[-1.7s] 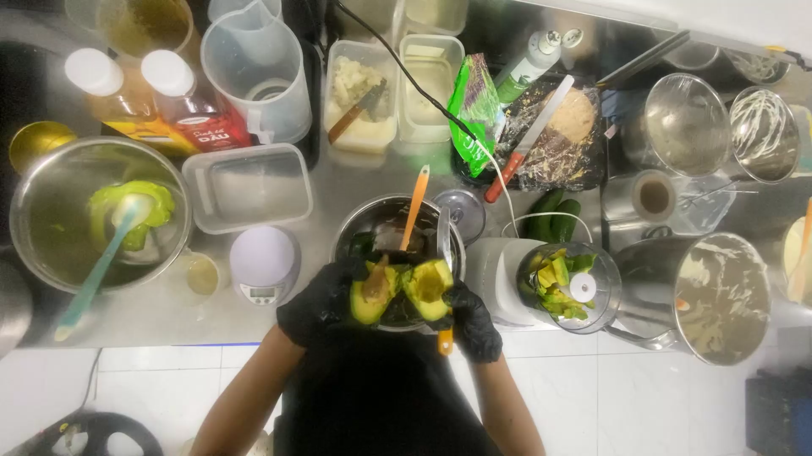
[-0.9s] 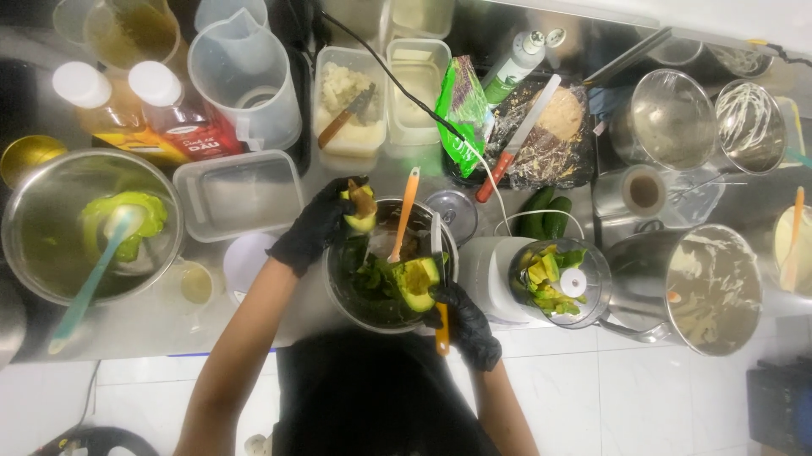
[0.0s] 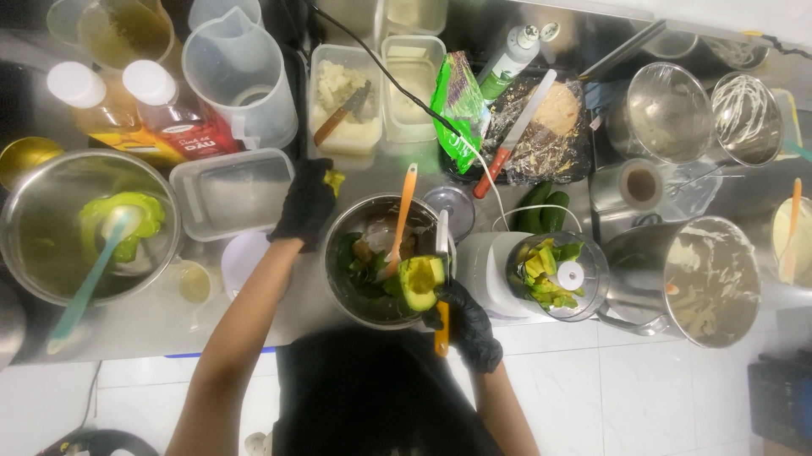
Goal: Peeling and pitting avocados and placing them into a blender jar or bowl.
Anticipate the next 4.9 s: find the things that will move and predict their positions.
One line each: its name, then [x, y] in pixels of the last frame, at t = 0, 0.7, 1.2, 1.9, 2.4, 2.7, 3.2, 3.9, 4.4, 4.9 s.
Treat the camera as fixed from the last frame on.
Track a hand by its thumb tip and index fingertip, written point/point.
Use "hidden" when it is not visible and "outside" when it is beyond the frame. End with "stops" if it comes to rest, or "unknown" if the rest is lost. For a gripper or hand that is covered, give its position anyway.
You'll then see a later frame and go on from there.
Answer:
orange-handled knife: [441, 276] [458, 259] [452, 262] [444, 260] [447, 261] [432, 261] [433, 259] [443, 272] [428, 271] [432, 270]
hollow avocado half: [421, 281] [417, 254] [413, 269] [412, 262] [412, 267] [403, 265] [409, 277] [403, 285] [402, 269] [402, 272]
left hand: [328, 181]/[329, 163] [411, 262]/[424, 248] [413, 278]/[417, 248] [409, 274]/[407, 238] [415, 287]/[416, 248] [417, 291]/[406, 246] [422, 298]/[417, 256] [413, 300]/[407, 248] [410, 277]/[399, 241] [411, 282]/[395, 238]
right hand: [443, 290]/[432, 280] [433, 278]/[440, 258] [434, 280]/[438, 270] [428, 280]/[435, 281] [429, 289]/[431, 275] [422, 289]/[430, 268] [422, 284]/[429, 269] [423, 300]/[422, 275] [412, 304]/[416, 265] [412, 297]/[413, 278]

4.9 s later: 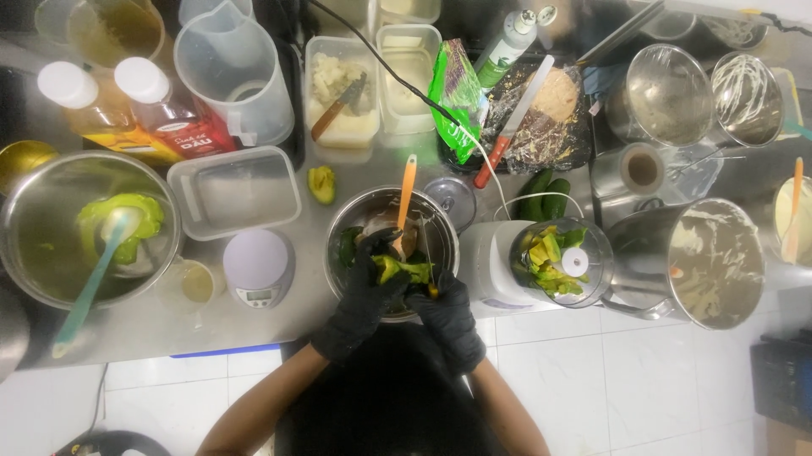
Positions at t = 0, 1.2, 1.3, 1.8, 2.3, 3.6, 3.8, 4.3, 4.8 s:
orange-handled knife: [429, 267] [398, 266] [395, 263] [431, 260] [410, 265] [431, 265] [438, 259] [434, 262] [431, 269]
hollow avocado half: [398, 270] [381, 251] [380, 250] [391, 250] [386, 249] [392, 261] [394, 266] [401, 269] [401, 272]
left hand: [407, 280]/[391, 236] [388, 254]/[390, 242] [388, 254]/[389, 241] [397, 261]/[385, 223] [394, 262]/[390, 243] [396, 277]/[374, 235] [406, 282]/[398, 235] [413, 285]/[395, 230] [401, 262]/[401, 236]
right hand: [409, 294]/[410, 276] [399, 294]/[402, 279] [394, 295]/[406, 276] [412, 283]/[412, 275] [404, 293]/[410, 264] [410, 289]/[410, 270] [418, 286]/[420, 276] [420, 282]/[418, 262] [414, 278]/[412, 261]

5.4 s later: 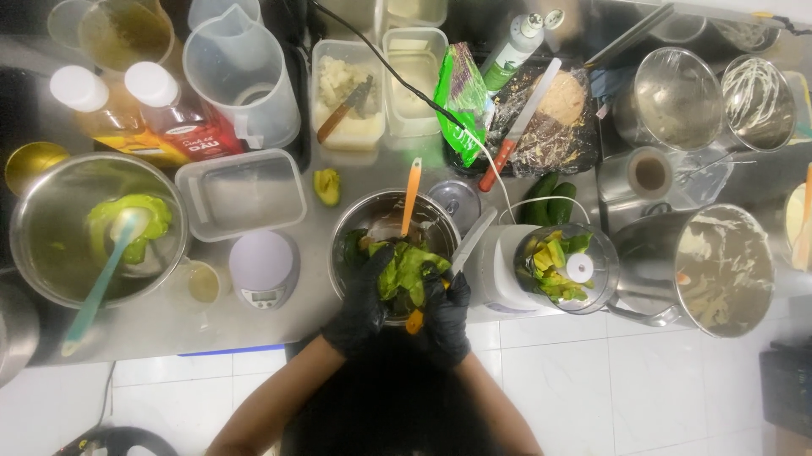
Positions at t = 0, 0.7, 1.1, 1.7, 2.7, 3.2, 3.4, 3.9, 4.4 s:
orange-handled knife: [457, 263] [468, 263] [461, 252] [449, 255] [435, 258] [421, 264] [423, 258] [466, 246] [459, 253]
hollow avocado half: [409, 271] [415, 263] [416, 267] [411, 268] [536, 255] [484, 259] [468, 260] [436, 263] [409, 264]
left hand: [387, 252]/[399, 245] [389, 253]/[392, 241] [376, 249]/[412, 244] [410, 282]/[407, 258] [529, 274]/[547, 232] [579, 276]/[593, 259] [599, 284]/[615, 256] [407, 267]/[413, 266] [398, 270]/[404, 253]
right hand: [431, 276]/[433, 265] [450, 272]/[452, 253] [442, 271]/[442, 259] [432, 273]/[428, 262] [454, 261]/[441, 253] [464, 265]/[448, 255] [459, 265]/[441, 254] [452, 264]/[448, 245] [440, 269]/[436, 256]

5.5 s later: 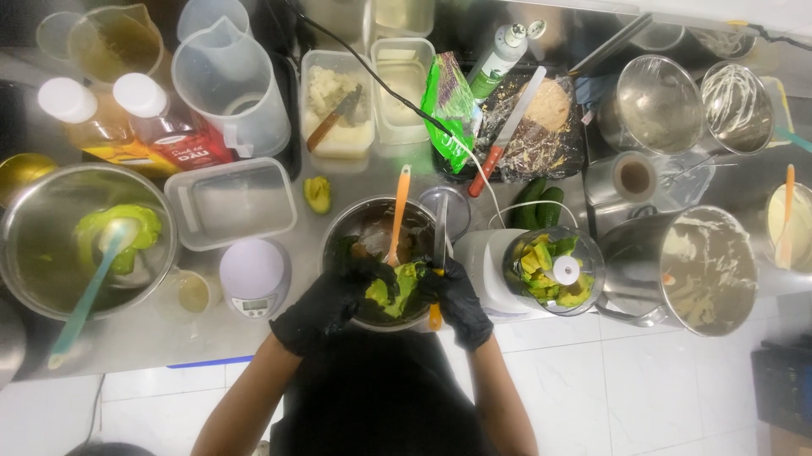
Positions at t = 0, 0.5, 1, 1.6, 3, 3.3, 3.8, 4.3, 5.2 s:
orange-handled knife: [439, 257] [411, 264] [417, 253] [430, 261] [519, 295] [395, 299] [423, 274] [429, 252] [431, 256]
avocado half with brown pit remnant: [317, 194] [317, 194] [317, 194] [317, 194] [321, 191] [324, 190] [327, 188] [387, 268] [396, 268]
hollow avocado half: [395, 289] [391, 265] [395, 278] [396, 278] hidden hidden hidden hidden hidden
left hand: [376, 276]/[390, 275] [377, 269]/[379, 246] [378, 280]/[385, 261] [377, 277]/[381, 254] [326, 201]/[323, 181] [339, 187]/[313, 161] [343, 199]/[309, 165] [379, 253]/[391, 234] [392, 270]/[394, 236]
right hand: [422, 280]/[418, 265] [398, 282]/[399, 252] [403, 287]/[401, 263] [411, 283]/[406, 264] [536, 294]/[510, 269] [401, 311]/[399, 284] [417, 299]/[414, 281] [408, 278]/[408, 258] [414, 277]/[416, 270]

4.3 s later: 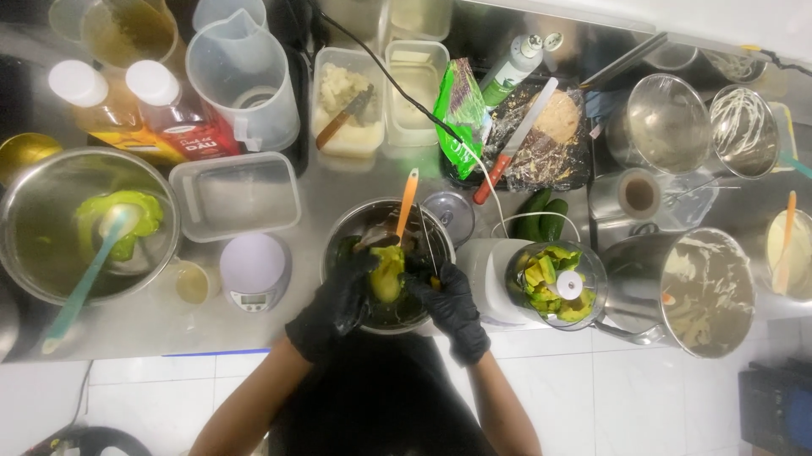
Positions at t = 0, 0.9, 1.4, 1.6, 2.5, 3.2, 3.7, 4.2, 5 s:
orange-handled knife: [430, 258] [431, 262] [421, 273] [430, 266] [434, 264] [460, 270] [432, 268] [407, 279] [444, 262]
avocado half with brown pit remnant: [387, 272] [396, 272] [392, 273] [393, 274] [398, 271] [402, 270] [354, 253] stops
left hand: [381, 258]/[394, 239] [392, 275]/[396, 241] [378, 270]/[381, 255] [374, 262]/[389, 258] [399, 269]/[407, 255] [389, 263]/[395, 245] [351, 235]/[381, 219] [382, 254]/[383, 226] [358, 231]/[383, 218]
right hand: [408, 284]/[409, 264] [413, 283]/[416, 275] [406, 293]/[406, 278] [407, 291]/[409, 275] [419, 288]/[427, 270] [445, 277]/[441, 262] [422, 289]/[425, 277] [390, 293]/[391, 270] [425, 287]/[424, 281]

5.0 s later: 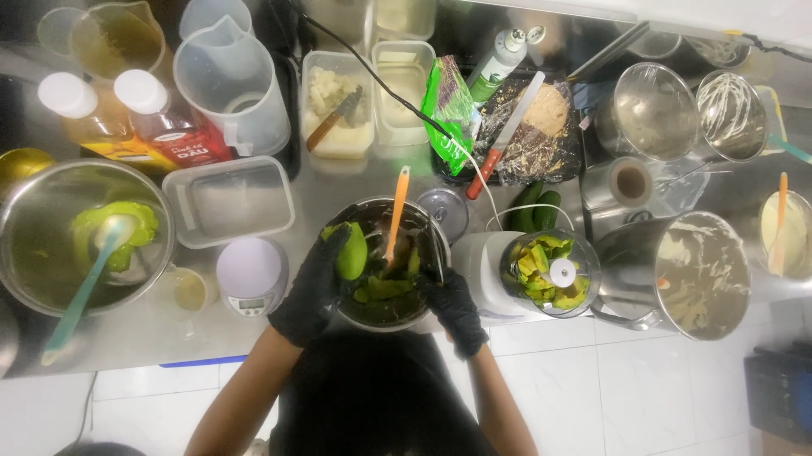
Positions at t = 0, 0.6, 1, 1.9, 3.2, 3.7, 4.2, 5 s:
orange-handled knife: [438, 257] [380, 317] [381, 303] [378, 308] [374, 309] [495, 386] [556, 268] [551, 254]
avocado half with brown pit remnant: [349, 250] [595, 262] [588, 257] [604, 257] hidden hidden hidden hidden
left hand: [348, 228]/[373, 215] [577, 285]/[625, 235] [586, 269]/[625, 238] [593, 252]/[620, 237] [574, 250]/[590, 245] [394, 260]/[396, 227] [360, 279]/[355, 281] [352, 275]/[353, 255]
right hand: [419, 283]/[419, 277] [379, 323]/[382, 292] [376, 331]/[380, 308] [377, 329]/[377, 302] [377, 333]/[375, 303] [498, 404]/[484, 383] [549, 266]/[555, 257] [544, 255]/[555, 242]

